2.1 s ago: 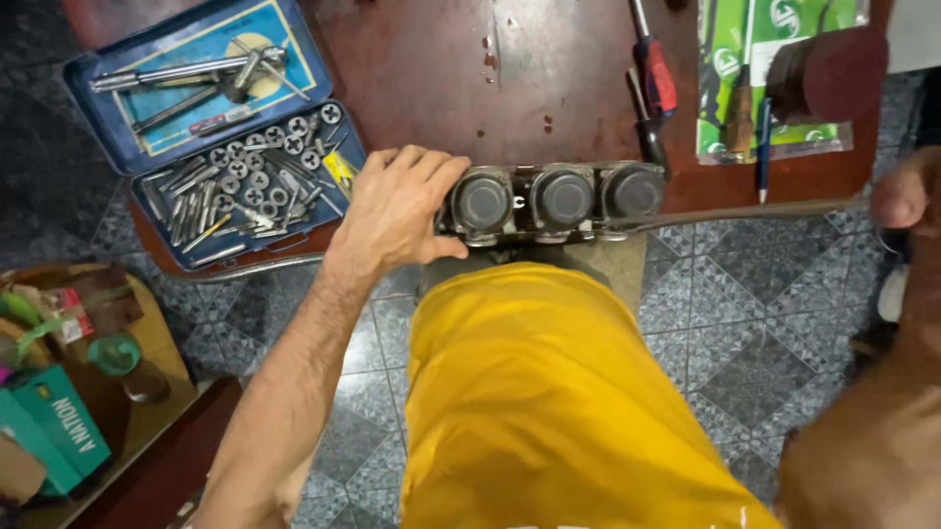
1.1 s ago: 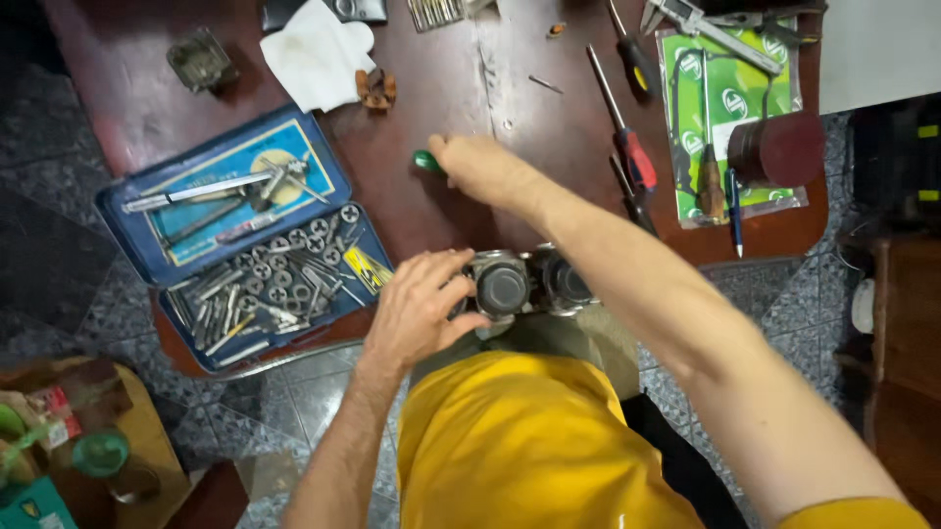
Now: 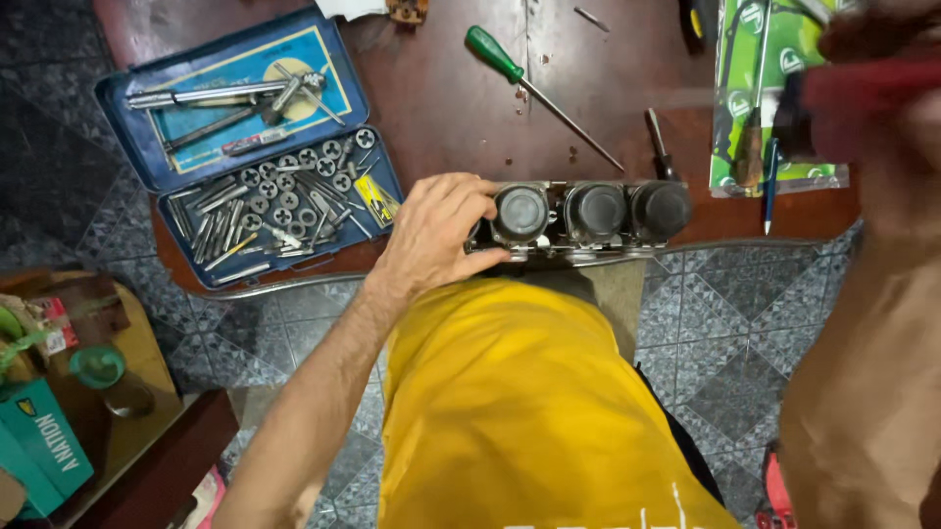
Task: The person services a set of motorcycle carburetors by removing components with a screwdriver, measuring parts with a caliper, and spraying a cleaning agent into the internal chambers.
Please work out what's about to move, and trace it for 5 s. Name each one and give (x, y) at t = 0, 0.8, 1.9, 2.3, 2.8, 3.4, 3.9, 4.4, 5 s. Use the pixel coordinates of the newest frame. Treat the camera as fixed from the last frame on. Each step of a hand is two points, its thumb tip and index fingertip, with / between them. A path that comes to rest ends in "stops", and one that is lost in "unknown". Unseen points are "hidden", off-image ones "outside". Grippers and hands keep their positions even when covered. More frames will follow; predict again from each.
bank of four carburetors: (556, 219) (535, 241) (561, 225) (554, 239) (558, 227) (514, 201) (497, 204) (533, 238) (542, 230)
red and blue screwdriver: (838, 106) (558, 224) (565, 319) (567, 348) (534, 308) (524, 255) (519, 245) (513, 233) (476, 144)
left hand: (507, 257)/(489, 217) (500, 247)/(492, 234) (491, 258)/(499, 243) (502, 276)/(486, 243) (489, 255)/(498, 220) (493, 253)/(519, 235) (486, 243)/(493, 246) (494, 243)/(486, 241) (495, 223)/(482, 215)
right hand: (911, 80)/(900, 39) (597, 206)/(534, 226) (536, 364)/(493, 314) (517, 377)/(516, 361) (490, 349)/(489, 310) (562, 275)/(541, 274) (508, 302)/(514, 245) (497, 284)/(500, 227) (450, 217)/(454, 188)

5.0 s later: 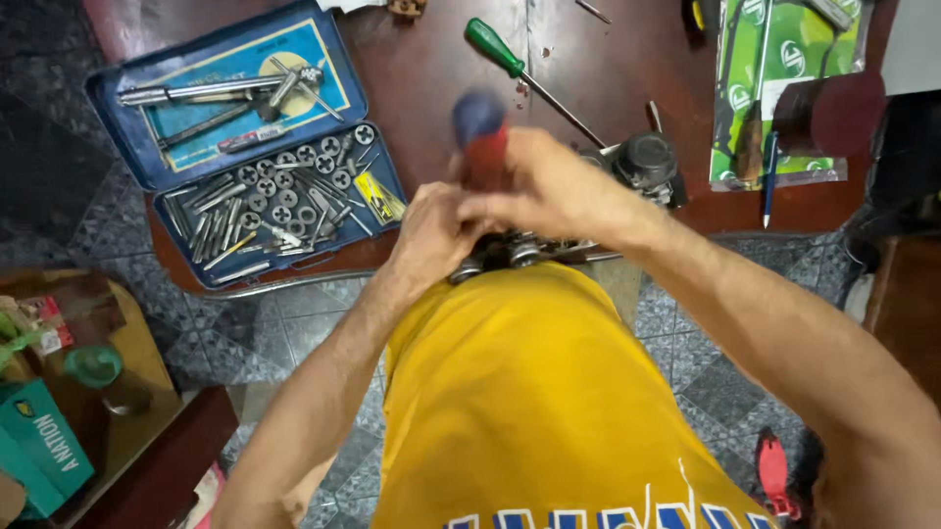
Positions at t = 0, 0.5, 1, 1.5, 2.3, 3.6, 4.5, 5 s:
bank of four carburetors: (544, 228) (539, 212) (536, 207) (536, 207) (544, 198) (539, 189) (545, 201) (563, 191)
red and blue screwdriver: (482, 147) (441, 89) (450, 81) (462, 82) (677, 92) stops
left hand: (498, 222)/(484, 214) (478, 184)/(478, 186) (488, 185)/(474, 143) (493, 198)/(475, 179) (480, 191)/(474, 192) (413, 238)/(421, 230) (401, 190)/(408, 196) (406, 188)/(413, 187)
right hand: (455, 219)/(459, 190) (448, 158)/(462, 157) (448, 164)/(451, 157) (449, 141)/(446, 153) (686, 128)/(686, 123) (643, 175)/(645, 159) (660, 160)/(653, 176) (698, 185)/(698, 168)

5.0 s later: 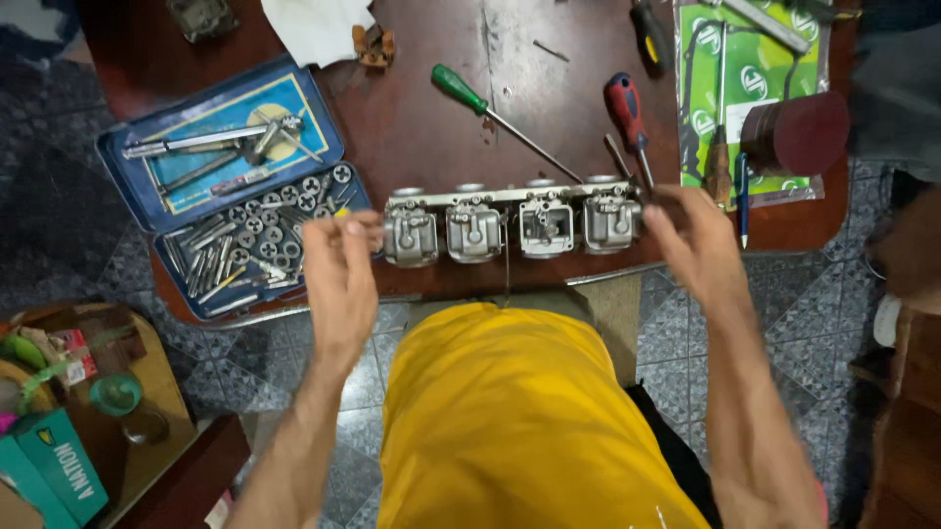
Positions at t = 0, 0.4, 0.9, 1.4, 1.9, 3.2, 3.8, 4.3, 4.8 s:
small screw: hidden (563, 283) (551, 208) (541, 143) (532, 86) stops
small cylindrical metal part: hidden hidden (752, 145) (752, 145) (794, 214) (645, 237) (623, 205) (592, 222) (545, 216)
left hand: (355, 222)/(365, 221) (577, 291)/(572, 285) (577, 133)/(584, 135) (528, 92)/(526, 78) (735, 167)/(761, 138) (681, 240)/(671, 236) (516, 176)/(515, 153) (429, 223)/(417, 204) (454, 259)/(395, 183)
right hand: (646, 211)/(647, 195) (589, 288)/(582, 281) (660, 254)/(650, 243) (842, 204)/(898, 151) (903, 214)/outside (686, 254)/(690, 231) (627, 213)/(630, 198) (596, 212)/(595, 207) (545, 204)/(539, 201)

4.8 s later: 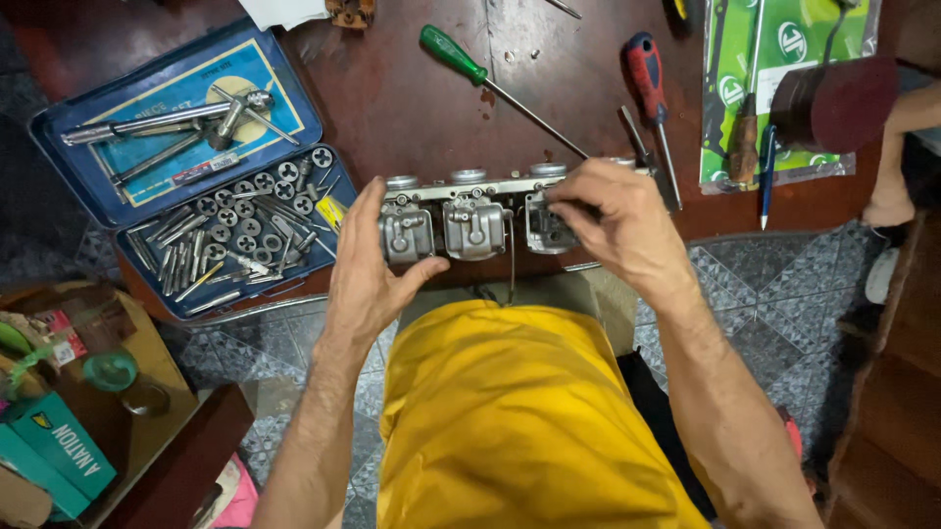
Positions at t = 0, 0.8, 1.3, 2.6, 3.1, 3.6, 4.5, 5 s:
bank of four carburetors: (512, 216) (510, 214) (509, 214) (508, 215) (506, 215) (513, 220) (541, 212) (538, 212)
left hand: (449, 265)/(380, 182) (449, 265)/(377, 183) (446, 264)/(375, 185) (446, 266)/(375, 186) (446, 265)/(374, 187) (454, 243)/(408, 190) (531, 194)/(526, 196) (536, 190)/(525, 188)
right hand: (551, 208)/(545, 205) (536, 201)/(538, 204) (540, 201)/(554, 212) (535, 209)/(544, 199) (534, 203)/(547, 203) (576, 192)/(599, 211) (676, 237)/(685, 207) (670, 239)/(676, 202)

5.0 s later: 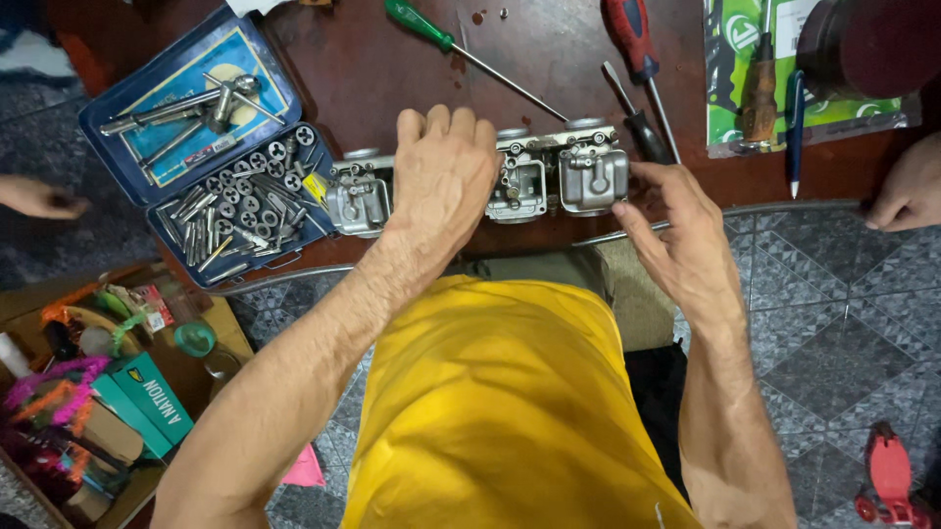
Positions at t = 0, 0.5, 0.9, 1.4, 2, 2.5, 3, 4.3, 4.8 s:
digital caliper: hidden hidden hidden hidden hidden hidden hidden (621, 186) (567, 238)
small cylindrical metal part: hidden hidden hidden hidden hidden hidden hidden (519, 234) (486, 262)
left hand: (486, 158)/(473, 155) (490, 160)/(475, 153) (488, 158)/(471, 160) (490, 171)/(478, 159) (483, 156)/(477, 158) (490, 171)/(479, 156) (509, 157)/(506, 151) (501, 236)/(515, 218) (486, 257)/(494, 241)
right hand: (623, 205)/(633, 164) (621, 207)/(630, 163) (621, 206)/(633, 161) (620, 207)/(632, 161) (621, 207)/(634, 161) (619, 210)/(631, 163) (744, 26)/outside (627, 226)/(660, 196) (587, 279)/(640, 248)

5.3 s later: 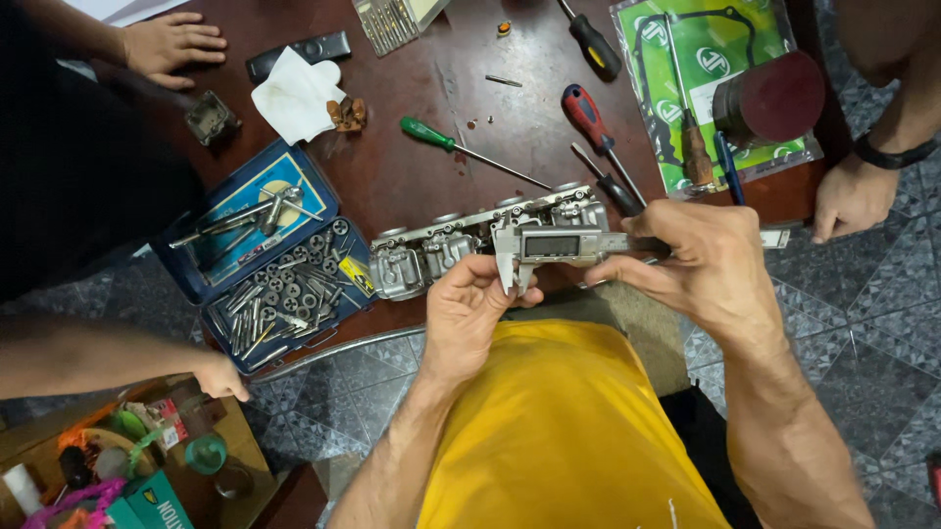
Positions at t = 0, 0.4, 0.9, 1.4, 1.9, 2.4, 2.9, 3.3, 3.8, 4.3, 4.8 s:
digital caliper: (573, 245) (567, 244) (579, 207) (666, 208) (679, 210) (680, 207) (684, 197) (681, 59) (646, 46) (627, 57) (627, 57)
left hand: (514, 282)/(514, 271) (509, 281)/(509, 271) (512, 280)/(516, 267) (539, 254)/(545, 252) (551, 257)/(551, 255) (555, 254)/(553, 254) (536, 270)/(551, 243) (537, 268)/(540, 262) (534, 270)/(535, 267) (548, 263)/(537, 280) (471, 267)/(480, 270)
right hand: (586, 282)/(642, 249) (580, 277)/(640, 246) (604, 238)/(635, 212) (667, 242)/(706, 223) (676, 243)/(715, 225) (678, 242)/(719, 224) (682, 231)/(720, 215) (682, 105)/(688, 73) (661, 79)/(654, 48) (617, 165)/(613, 164) (528, 257)/(529, 254)

